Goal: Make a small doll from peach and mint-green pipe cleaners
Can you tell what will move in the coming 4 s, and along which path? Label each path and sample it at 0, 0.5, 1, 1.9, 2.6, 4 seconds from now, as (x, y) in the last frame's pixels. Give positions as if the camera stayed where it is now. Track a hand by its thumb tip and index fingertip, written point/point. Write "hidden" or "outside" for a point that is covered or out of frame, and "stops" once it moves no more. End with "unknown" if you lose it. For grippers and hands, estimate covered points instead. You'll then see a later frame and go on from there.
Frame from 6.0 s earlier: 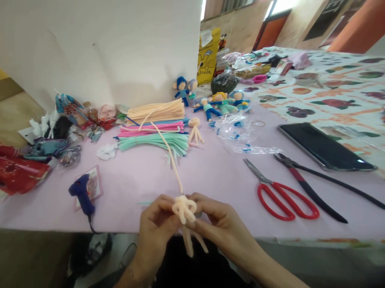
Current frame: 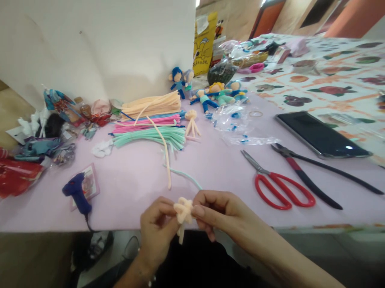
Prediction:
peach pipe cleaner doll: (184, 211) (180, 207) (182, 214) (183, 219) (184, 231) (179, 224)
mint-green pipe cleaner: (197, 184) (198, 183) (200, 188) (201, 189) (198, 190) (200, 192)
left hand: (183, 214)/(180, 216) (181, 210)/(179, 214) (179, 218)/(173, 210) (178, 215)/(174, 221) (181, 225)/(178, 230) (171, 223)/(169, 228)
right hand: (187, 206)/(197, 221) (190, 199)/(195, 208) (180, 212)/(188, 227) (180, 217)/(188, 236) (192, 221)/(200, 240) (188, 214)/(188, 227)

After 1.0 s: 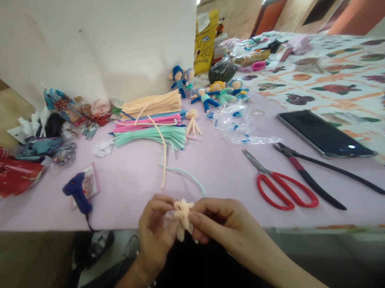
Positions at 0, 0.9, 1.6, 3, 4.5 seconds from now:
peach pipe cleaner doll: (182, 214) (183, 219) (185, 232) (179, 224) (176, 199)
mint-green pipe cleaner: (201, 188) (202, 190) (199, 190) (201, 192) (193, 188)
left hand: (179, 218)/(173, 210) (178, 216)/(175, 221) (182, 226)/(178, 230) (171, 223)/(170, 228) (177, 208)/(169, 210)
right hand: (181, 212)/(188, 228) (181, 217)/(189, 236) (192, 222)/(201, 241) (189, 214)/(188, 227) (185, 209)/(184, 216)

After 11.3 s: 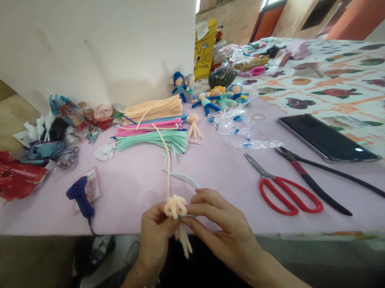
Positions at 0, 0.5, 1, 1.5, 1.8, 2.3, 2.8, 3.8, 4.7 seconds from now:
peach pipe cleaner doll: (176, 210) (181, 214) (183, 214) (184, 212) (183, 211) (178, 221) (180, 220) (184, 219) (194, 238)
mint-green pipe cleaner: (195, 184) (191, 186) (191, 183) (194, 185) (194, 185) (193, 189) (187, 191) (187, 187) (192, 196)
left hand: (183, 213)/(179, 211) (185, 216)/(182, 222) (188, 221)/(184, 223) (186, 215)/(183, 221) (185, 214)/(183, 221) (190, 228)/(183, 221) (191, 227)/(186, 226) (187, 226)/(179, 224) (195, 245)/(186, 240)
right hand: (188, 210)/(182, 213) (191, 212)/(185, 225) (192, 212)/(187, 223) (191, 212)/(187, 225) (190, 211)/(187, 229) (190, 213)/(191, 224) (184, 216)/(191, 230) (182, 214)/(188, 225) (180, 226)/(199, 236)

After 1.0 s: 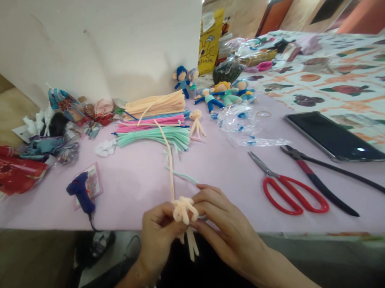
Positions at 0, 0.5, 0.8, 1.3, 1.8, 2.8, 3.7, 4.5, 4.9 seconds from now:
peach pipe cleaner doll: (185, 212) (186, 210) (186, 210) (181, 219) (183, 219) (187, 217) (196, 237) (182, 204) (187, 209)
mint-green pipe cleaner: (194, 181) (197, 183) (197, 183) (197, 187) (190, 189) (191, 185) (195, 194) (197, 187) (188, 185)
left hand: (190, 219)/(186, 221) (188, 213)/(185, 219) (187, 212)/(185, 219) (192, 227)/(185, 219) (194, 226)/(188, 224) (190, 224)/(180, 222) (197, 244)/(187, 238) (183, 209)/(176, 212) (186, 217)/(183, 225)
right hand: (195, 211)/(190, 222) (194, 210)/(190, 224) (193, 210)/(190, 228) (193, 212)/(194, 222) (187, 214)/(193, 228) (185, 212)/(191, 224) (183, 225)/(202, 235) (197, 208)/(196, 220) (194, 216)/(189, 227)

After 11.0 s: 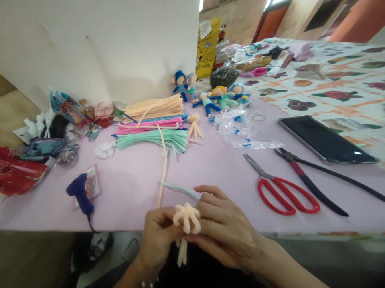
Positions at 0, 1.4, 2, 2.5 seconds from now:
peach pipe cleaner doll: (186, 219) (196, 213) (184, 162) (185, 167)
mint-green pipe cleaner: (190, 194) (193, 196) (179, 144) hidden
left hand: (188, 223)/(184, 228) (195, 211)/(189, 213) (186, 165)/(184, 174) (189, 171)/(183, 178)
right hand: (186, 229)/(187, 233) (212, 221)/(214, 235) (194, 150)/(190, 158) (188, 152)/(192, 169)

